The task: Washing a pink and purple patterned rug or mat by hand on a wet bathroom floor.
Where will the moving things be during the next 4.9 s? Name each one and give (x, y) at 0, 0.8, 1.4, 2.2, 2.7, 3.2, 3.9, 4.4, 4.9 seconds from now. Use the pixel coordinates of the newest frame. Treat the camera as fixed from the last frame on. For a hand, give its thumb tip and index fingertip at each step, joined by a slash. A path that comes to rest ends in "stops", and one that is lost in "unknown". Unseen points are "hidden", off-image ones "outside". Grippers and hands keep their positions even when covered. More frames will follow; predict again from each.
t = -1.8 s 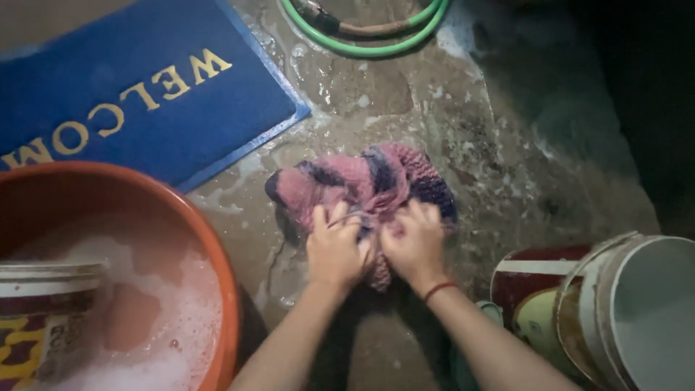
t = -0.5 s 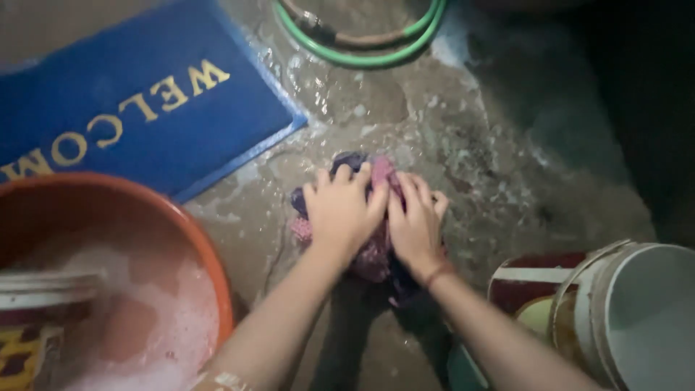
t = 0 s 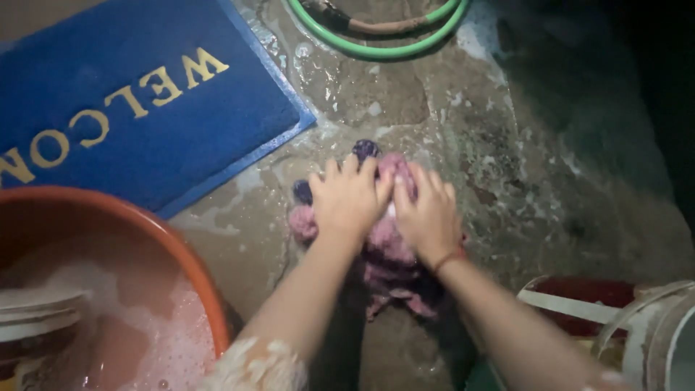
pink and purple knitted mat: (380, 228) (381, 241) (378, 228) (382, 228) (382, 228) (383, 214) (383, 234) (378, 221) (383, 229)
left hand: (388, 173)/(370, 162) (390, 247)/(371, 205) (382, 169)/(359, 169) (382, 213)/(367, 176) (390, 214)/(367, 184) (384, 154)/(361, 160) (385, 250)/(367, 206) (380, 164)/(354, 158) (384, 189)/(364, 158)
right hand: (398, 181)/(408, 163) (397, 249)/(408, 212) (389, 176)/(404, 159) (388, 223)/(400, 181) (393, 224)/(405, 184) (396, 161)/(407, 152) (389, 253)/(406, 213) (388, 171)/(400, 156) (393, 195)/(404, 160)

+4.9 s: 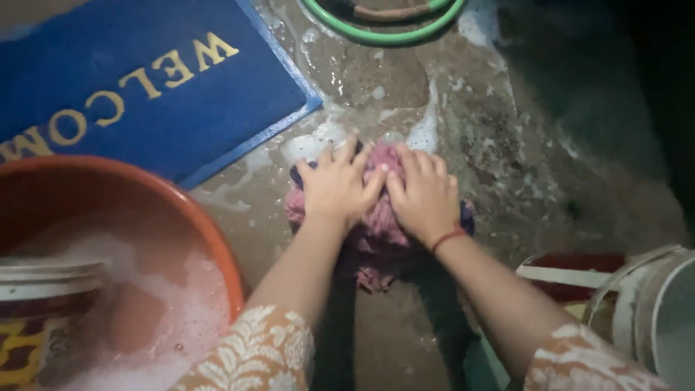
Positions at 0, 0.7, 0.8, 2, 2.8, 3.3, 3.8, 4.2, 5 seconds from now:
pink and purple knitted mat: (380, 212) (388, 221) (385, 217) (384, 239) (391, 218) (389, 207) (388, 227) (403, 208) (389, 204)
left hand: (381, 174)/(364, 145) (393, 217)/(376, 181) (394, 190)/(372, 164) (397, 229)/(350, 180) (339, 208)/(358, 184) (357, 180)/(368, 146) (370, 193)/(353, 164) (338, 145)/(325, 124) (394, 210)/(382, 173)
right hand: (390, 179)/(401, 147) (393, 223)/(409, 187) (393, 197)/(405, 162) (404, 222)/(417, 175) (437, 259)/(424, 202) (425, 175)/(431, 143) (419, 220)/(425, 174) (478, 206)/(494, 177) (411, 201)/(416, 174)

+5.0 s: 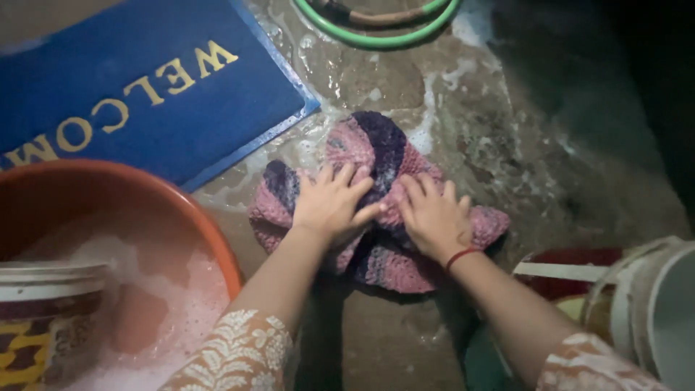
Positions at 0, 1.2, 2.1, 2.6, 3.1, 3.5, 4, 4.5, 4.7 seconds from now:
pink and purple knitted mat: (377, 206) (396, 190) (377, 236) (376, 236) (386, 240) (393, 245) (389, 226) (391, 232) (393, 230)
left hand: (380, 212)/(369, 176) (350, 131)/(356, 108) (368, 268)/(358, 258) (342, 244)/(357, 198) (364, 222)/(379, 200) (390, 177)/(372, 162) (384, 229)/(376, 194) (394, 207)/(375, 202) (397, 198)/(375, 202)
right hand: (398, 203)/(404, 176) (458, 153)/(472, 133) (439, 222)/(439, 227) (412, 234)/(447, 169) (448, 190)/(444, 182) (475, 163)/(472, 187) (403, 215)/(418, 184) (407, 197)/(418, 189) (406, 197)/(418, 188)

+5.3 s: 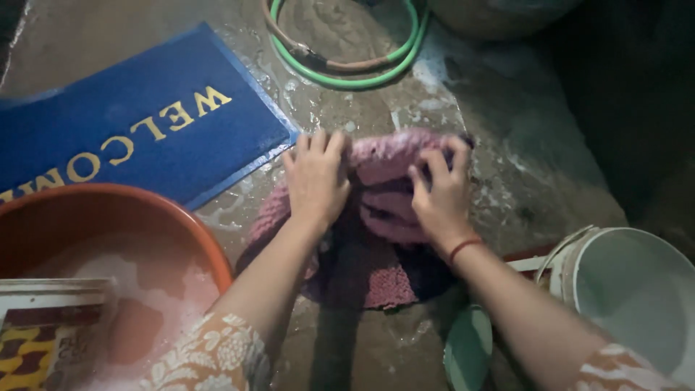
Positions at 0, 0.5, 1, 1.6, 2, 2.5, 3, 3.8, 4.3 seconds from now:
pink and purple knitted mat: (369, 217) (358, 212) (347, 220) (354, 217) (339, 208) (337, 214) (338, 213) (336, 210) (341, 222)
left hand: (342, 174)/(343, 140) (362, 213)/(359, 185) (482, 232)/(464, 229) (435, 197)/(466, 206) (397, 187)/(389, 187) (413, 192)/(416, 192) (367, 192)/(359, 192) (335, 180)/(323, 183) (367, 181)/(372, 176)
right hand: (411, 172)/(419, 162) (430, 196)/(430, 189) (570, 236)/(561, 237) (511, 210)/(478, 222) (579, 271)/(566, 270) (521, 196)/(492, 195) (607, 262)/(583, 248) (589, 261)/(573, 247) (405, 180)/(386, 181)

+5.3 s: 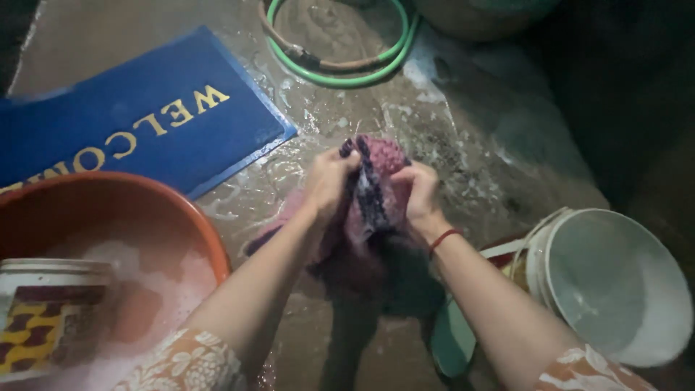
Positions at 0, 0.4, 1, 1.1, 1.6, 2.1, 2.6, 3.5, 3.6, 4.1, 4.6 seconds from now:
pink and purple knitted mat: (353, 215) (370, 237) (358, 235) (359, 233) (359, 222) (366, 204) (354, 216) (359, 209) (358, 204) (357, 203) (348, 217)
left hand: (360, 158)/(354, 156) (326, 174)/(335, 186) (363, 208)/(346, 171) (359, 203)/(344, 171) (362, 171)/(347, 163) (378, 147)/(360, 131) (357, 220)/(342, 195) (374, 154)/(360, 171) (370, 151)/(358, 167) (364, 171)/(354, 158) (365, 250)/(362, 187)
right hand: (405, 174)/(405, 182) (424, 171)/(400, 148) (365, 204)/(371, 176) (366, 199)/(371, 173) (372, 168)/(381, 158) (386, 150)/(397, 143) (369, 225)/(379, 192) (385, 157)/(392, 162) (383, 152)/(390, 160) (373, 173)/(380, 157) (367, 236)/(385, 178)

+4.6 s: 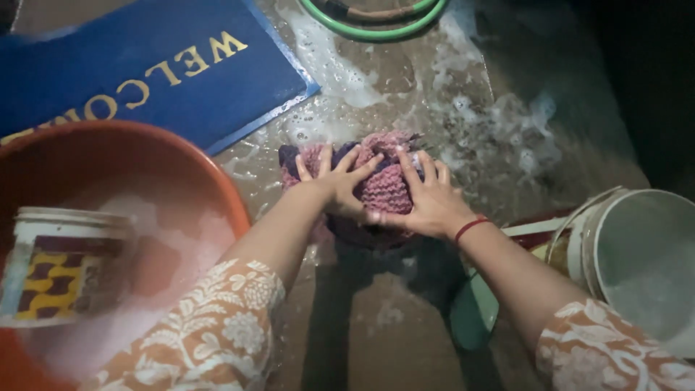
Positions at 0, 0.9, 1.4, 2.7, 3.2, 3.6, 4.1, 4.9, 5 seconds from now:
pink and purple knitted mat: (361, 190) (368, 188) (369, 185) (374, 181) (373, 186) (367, 181) (374, 173) (372, 170) (372, 177)
left hand: (377, 229)/(377, 157) (366, 229)/(366, 156) (362, 224)/(369, 154) (372, 216)/(378, 148) (366, 223)/(378, 171) (381, 234)/(373, 154) (376, 196)/(376, 131) (369, 218)/(376, 146) (370, 230)/(373, 158)
right hand: (379, 212)/(403, 150) (395, 223)/(395, 148) (394, 225)/(395, 144) (408, 208)/(401, 139) (382, 255)/(407, 166) (398, 234)/(404, 150) (402, 194)/(402, 117) (394, 227)/(403, 148) (389, 235)/(401, 157)

